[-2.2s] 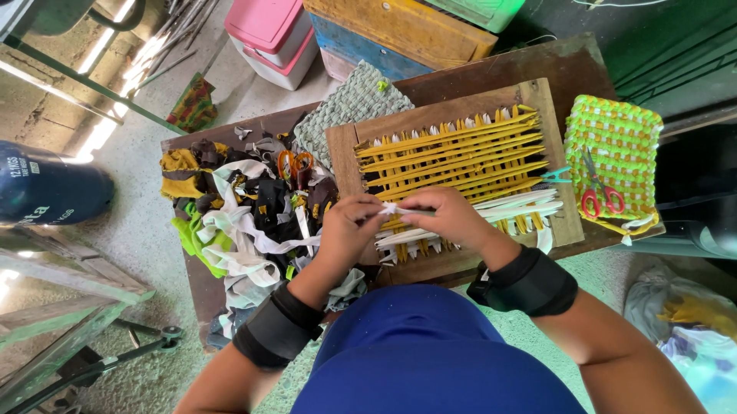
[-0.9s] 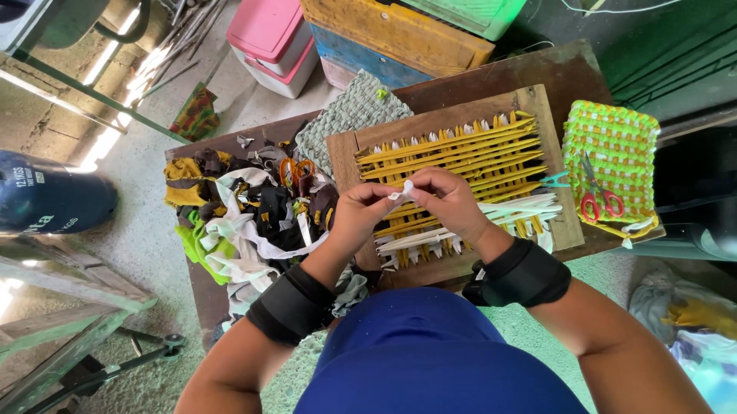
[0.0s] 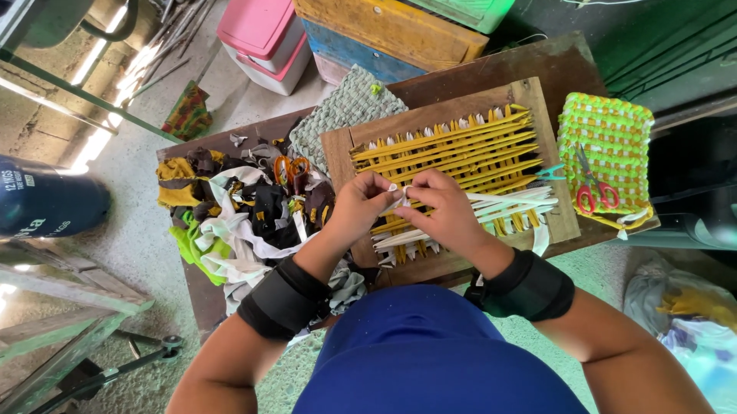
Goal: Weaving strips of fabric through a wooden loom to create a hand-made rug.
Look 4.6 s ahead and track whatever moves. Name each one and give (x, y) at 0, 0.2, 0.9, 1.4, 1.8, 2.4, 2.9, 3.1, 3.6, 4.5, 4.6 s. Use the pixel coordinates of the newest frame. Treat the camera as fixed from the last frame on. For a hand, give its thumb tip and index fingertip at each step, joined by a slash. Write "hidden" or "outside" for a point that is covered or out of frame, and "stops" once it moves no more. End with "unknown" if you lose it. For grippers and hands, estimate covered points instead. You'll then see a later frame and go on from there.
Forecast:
white fabric strip: (398, 195) (397, 193) (416, 200) (414, 218) (414, 210) (415, 208) (420, 207) (419, 210) (420, 217) (415, 206) (417, 216)
left hand: (396, 194)/(391, 192) (396, 193)/(391, 192) (413, 222)/(417, 214) (413, 222)/(415, 213) (409, 215)/(413, 201) (403, 218)/(405, 206) (413, 218)/(415, 200) (408, 212)/(407, 201) (407, 218)/(410, 208) (402, 219)/(406, 206) (408, 219)/(409, 212)
right hand: (399, 214)/(405, 197) (406, 206)/(409, 199) (426, 199)/(417, 198) (414, 239)/(411, 222) (419, 214)/(415, 212) (418, 212)/(416, 217) (422, 210)/(424, 202) (419, 211)/(423, 202) (426, 222)/(425, 221) (421, 212)/(423, 208) (417, 216)/(426, 217)

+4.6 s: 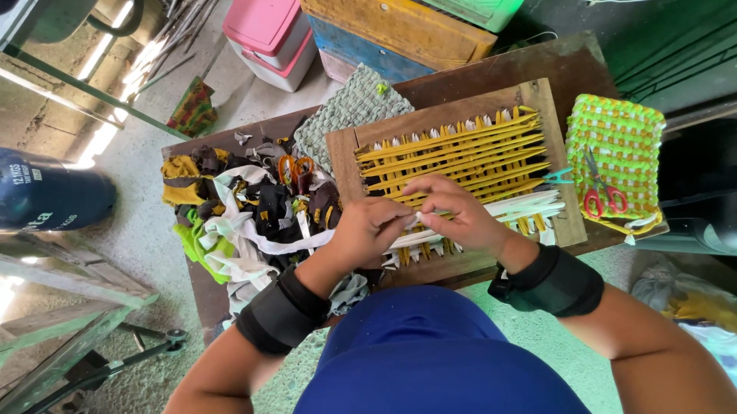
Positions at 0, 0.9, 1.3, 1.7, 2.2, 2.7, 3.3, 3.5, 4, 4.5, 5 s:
white fabric strip: (416, 219) (412, 248) (409, 259) (412, 251) (419, 278) (396, 258) (372, 239) (359, 254) (354, 271) (347, 277) (341, 266)
left hand: (408, 221)/(408, 214) (405, 261)/(396, 258) (383, 268)/(363, 269) (396, 261)/(398, 251) (417, 288)/(389, 283) (395, 273)/(379, 275) (363, 238)/(364, 238) (348, 251)/(345, 255) (349, 277)/(344, 277) (340, 285)/(339, 282) (336, 273)/(336, 268)
right hand: (415, 219)/(425, 220) (427, 262)/(430, 249) (435, 276)/(438, 262) (426, 258)/(429, 245) (439, 281)/(454, 275) (451, 260)/(443, 253) (559, 202)/(559, 198) (453, 257)/(450, 249) (328, 212)/(331, 210) (301, 173)/(297, 180) (342, 176)/(346, 172)

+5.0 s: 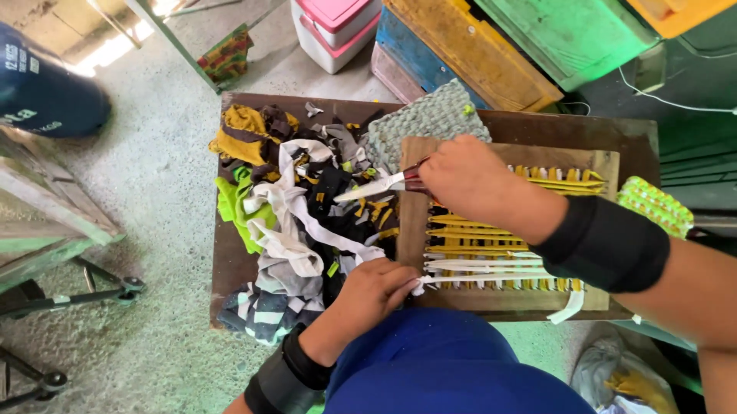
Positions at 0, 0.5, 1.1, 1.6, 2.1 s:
white fabric strip: (421, 282) (444, 276) (447, 265) (432, 260) (425, 247)
large orange-handled scissors: (397, 181) (510, 266) (515, 271) (490, 262) (482, 257)
left hand: (415, 287)/(414, 281) (444, 273)/(455, 264) (455, 257)/(467, 267) (437, 248)/(446, 255) (422, 241)/(436, 242)
right hand: (443, 192)/(448, 190) (551, 300)/(538, 256) (545, 316)/(541, 269) (522, 305)/(526, 270) (524, 294)/(513, 275)

